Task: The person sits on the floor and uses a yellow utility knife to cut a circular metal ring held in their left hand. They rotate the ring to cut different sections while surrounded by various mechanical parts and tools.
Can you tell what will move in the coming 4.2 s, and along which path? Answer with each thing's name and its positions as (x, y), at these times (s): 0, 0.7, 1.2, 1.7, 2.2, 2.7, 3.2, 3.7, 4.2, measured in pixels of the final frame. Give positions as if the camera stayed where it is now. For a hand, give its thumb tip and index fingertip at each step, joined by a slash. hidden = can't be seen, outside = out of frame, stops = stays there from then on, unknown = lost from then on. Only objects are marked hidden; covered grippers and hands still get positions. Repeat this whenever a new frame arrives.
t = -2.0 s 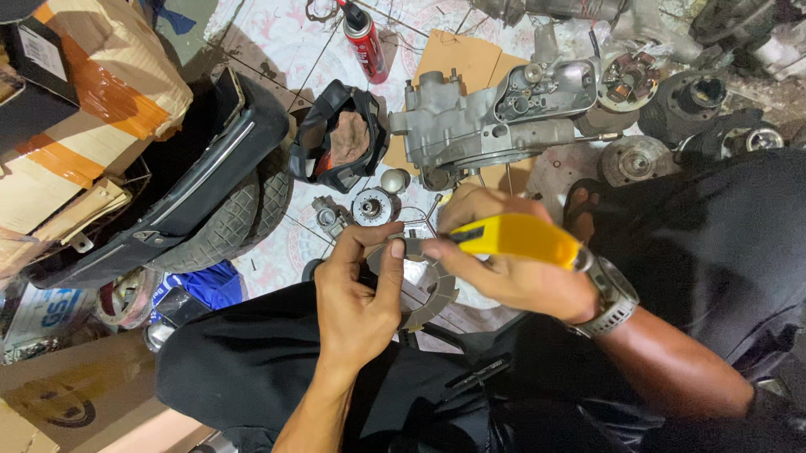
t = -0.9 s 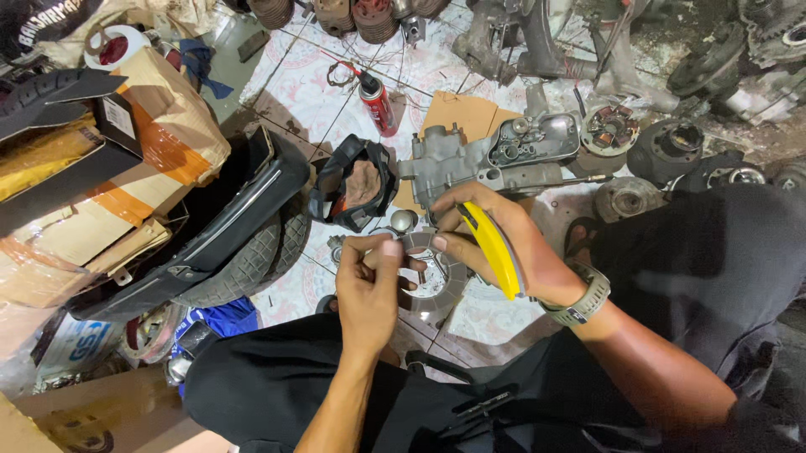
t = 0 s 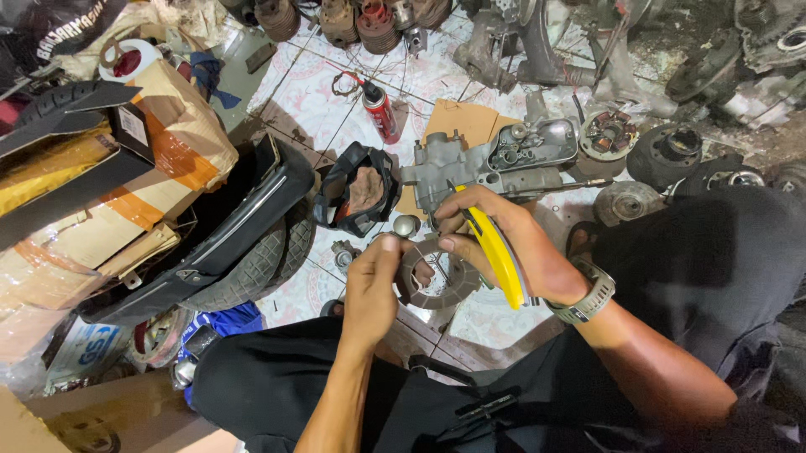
yellow utility knife: (492, 249) (562, 236) (511, 211) (499, 232) (508, 241) (491, 252) (483, 261) (526, 218) (486, 240)
segmented metal ring (clutch plate): (433, 271) (421, 271) (409, 279) (404, 285) (404, 283) (405, 283) (405, 283) (404, 281) (422, 258)
left hand: (392, 239)/(424, 259) (390, 243)/(414, 256) (385, 247)/(386, 232) (387, 253)/(388, 237) (386, 254)/(387, 238) (388, 255)/(389, 239) (389, 254)/(390, 241) (381, 248)/(383, 237) (342, 234)/(382, 229)
right hand: (444, 240)/(439, 207) (505, 204)/(484, 209) (454, 245)/(452, 227) (445, 255)/(437, 231) (443, 253)/(442, 236) (432, 263)/(431, 246) (430, 267)/(427, 250) (463, 206)/(468, 194) (444, 232)/(437, 200)

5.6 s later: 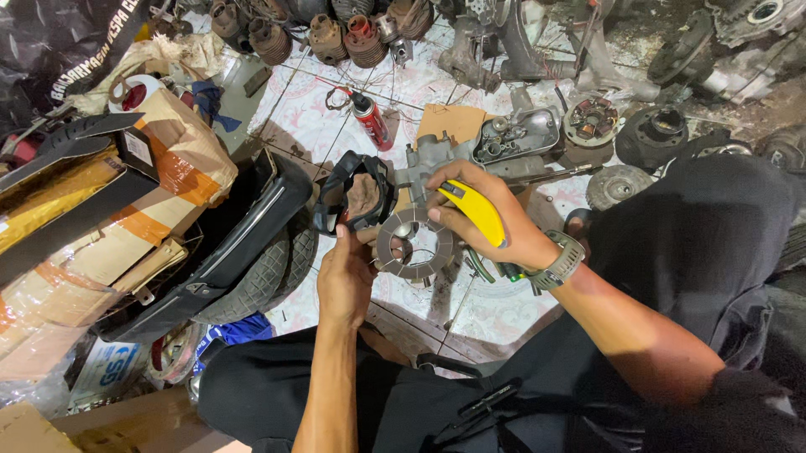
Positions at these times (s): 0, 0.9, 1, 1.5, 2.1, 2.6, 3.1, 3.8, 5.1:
yellow utility knife: (475, 211) (540, 153) (533, 164) (490, 239) (481, 221) (494, 231) (454, 289) (444, 293) (437, 306)
segmented metal ring (clutch plate): (414, 243) (402, 229) (399, 226) (409, 246) (391, 252) (401, 255) (396, 265) (404, 267) (408, 268)
left hand: (339, 227)/(386, 229) (364, 217)/(381, 231) (359, 215)/(379, 229) (373, 234)/(402, 220) (342, 244)/(379, 225) (355, 251)/(396, 208) (357, 263)/(401, 221) (369, 265)/(398, 243) (376, 256)/(408, 263)
right hand: (432, 211)/(427, 183) (517, 114)/(485, 90) (491, 126)/(488, 100) (436, 213)/(449, 193) (451, 200)/(452, 177) (447, 210)/(454, 194) (402, 255)/(408, 244) (397, 263)/(409, 243) (418, 270)/(415, 248)

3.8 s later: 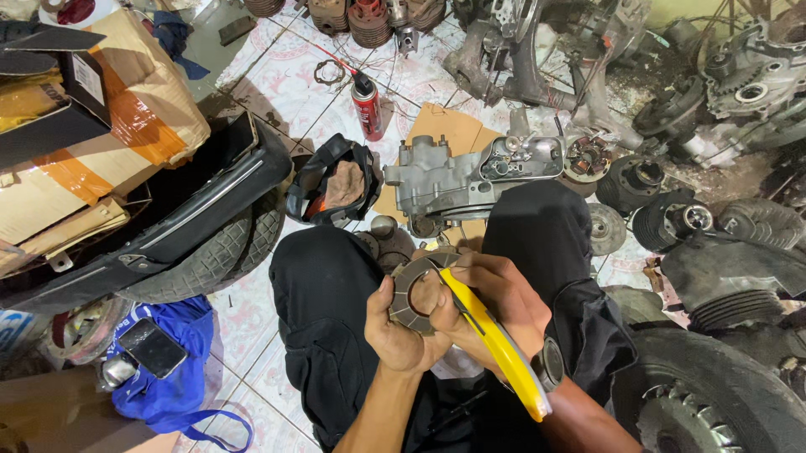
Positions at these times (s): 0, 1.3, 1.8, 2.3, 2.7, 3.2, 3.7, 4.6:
yellow utility knife: (494, 338) (468, 344) (468, 346) (470, 353) (473, 356) (482, 356) (541, 341) (497, 332)
left hand: (385, 281)/(424, 261) (391, 270)/(432, 286) (391, 270)/(435, 283) (391, 281)/(432, 262) (392, 280)/(434, 265) (386, 269)/(439, 276) (394, 268)/(436, 262) (393, 271)/(424, 280)
right hand: (439, 292)/(458, 272) (448, 298)/(450, 274) (451, 290)/(449, 272) (455, 292)/(446, 278) (454, 293)/(447, 283) (447, 294)/(452, 285) (487, 285)/(499, 289) (443, 275)/(457, 263)

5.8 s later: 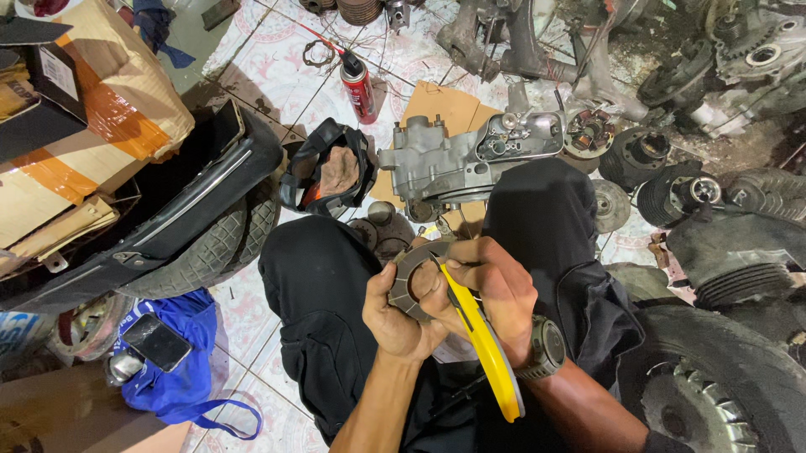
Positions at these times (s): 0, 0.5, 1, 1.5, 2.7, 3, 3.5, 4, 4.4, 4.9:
yellow utility knife: (486, 341) (488, 344) (504, 328) (502, 322) (499, 322) (496, 322) (495, 321) (486, 259) (479, 226) (496, 255)
segmented metal ring (clutch plate): (424, 281) (424, 281) (422, 280) (422, 280) (423, 279) (422, 279) (422, 278) (408, 217) (413, 193) (410, 202)
left hand: (385, 259)/(415, 286) (382, 254)/(423, 269) (379, 265)/(420, 285) (382, 262)/(418, 273) (380, 260)/(424, 273) (379, 258)/(424, 271) (381, 259)/(423, 270) (359, 198)/(406, 182) (360, 171)/(415, 150) (363, 180)/(414, 154)
right hand: (444, 268)/(444, 266) (438, 279)/(446, 276) (440, 270)/(451, 259) (438, 265)/(447, 252) (436, 264)/(447, 251) (434, 265)/(446, 250) (432, 266)/(443, 248) (420, 198)/(433, 190) (417, 163)/(427, 160) (419, 200)/(439, 177)

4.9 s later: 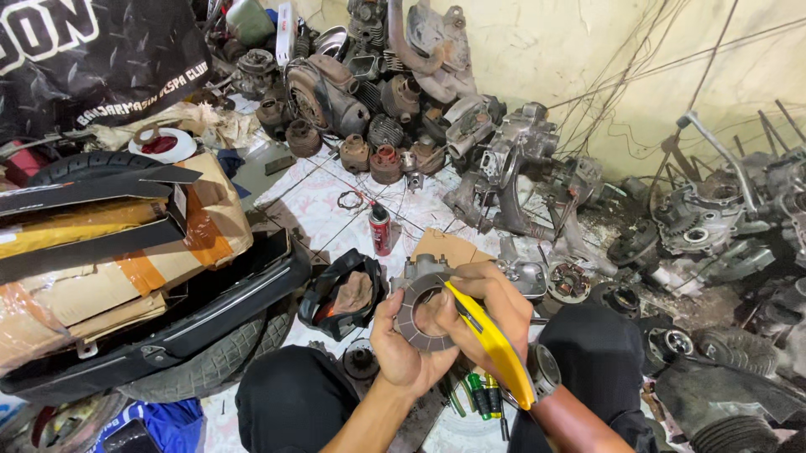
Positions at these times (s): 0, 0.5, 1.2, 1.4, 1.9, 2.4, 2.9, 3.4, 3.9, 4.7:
yellow utility knife: (492, 344) (492, 353) (497, 357) (494, 359) (495, 375) (497, 377) (500, 382) (505, 385) (506, 384) (507, 370)
segmented metal ring (clutch plate): (431, 312) (425, 318) (428, 321) (427, 320) (430, 330) stops
left hand: (399, 293)/(436, 278) (394, 298)/(438, 285) (397, 304)/(436, 288) (397, 304)/(439, 286) (399, 313)/(435, 296) (399, 314)/(439, 302) (400, 314)/(439, 310) (404, 314)/(444, 303) (404, 311)/(444, 297) (399, 313)/(437, 296)
right hand: (445, 303)/(456, 291) (439, 310)/(452, 296) (445, 312)/(458, 296) (441, 315)/(457, 297) (446, 332)/(461, 311) (448, 334)/(465, 314) (447, 341)/(467, 318) (450, 338)/(467, 324) (449, 341)/(462, 321) (450, 323)/(464, 305)

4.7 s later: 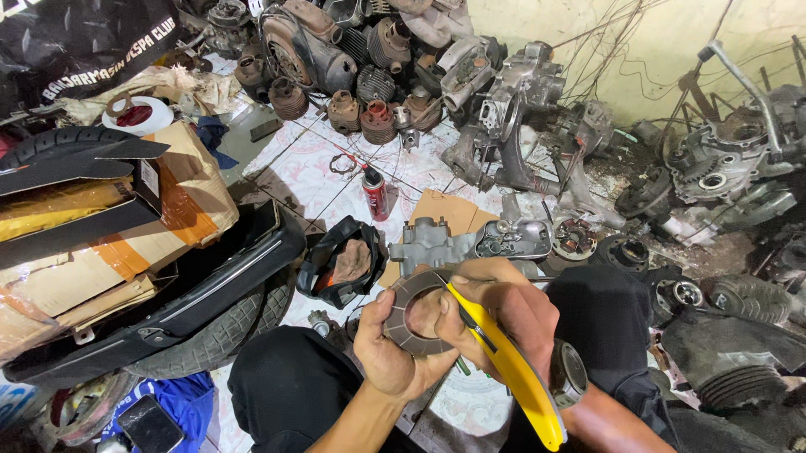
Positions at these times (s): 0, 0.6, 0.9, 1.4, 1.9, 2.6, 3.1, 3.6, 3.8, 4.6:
yellow utility knife: (508, 361) (510, 374) (507, 379) (506, 386) (514, 389) (529, 381) (516, 366) (511, 368) (512, 374) (522, 390)
right hand: (441, 309)/(457, 287) (443, 324)/(458, 291) (453, 323)/(459, 300) (445, 329)/(459, 306) (445, 326)/(459, 309) (454, 328)/(464, 310) (445, 312)/(457, 293) (446, 312)/(458, 295) (446, 316)/(460, 300) (457, 322)/(460, 310)

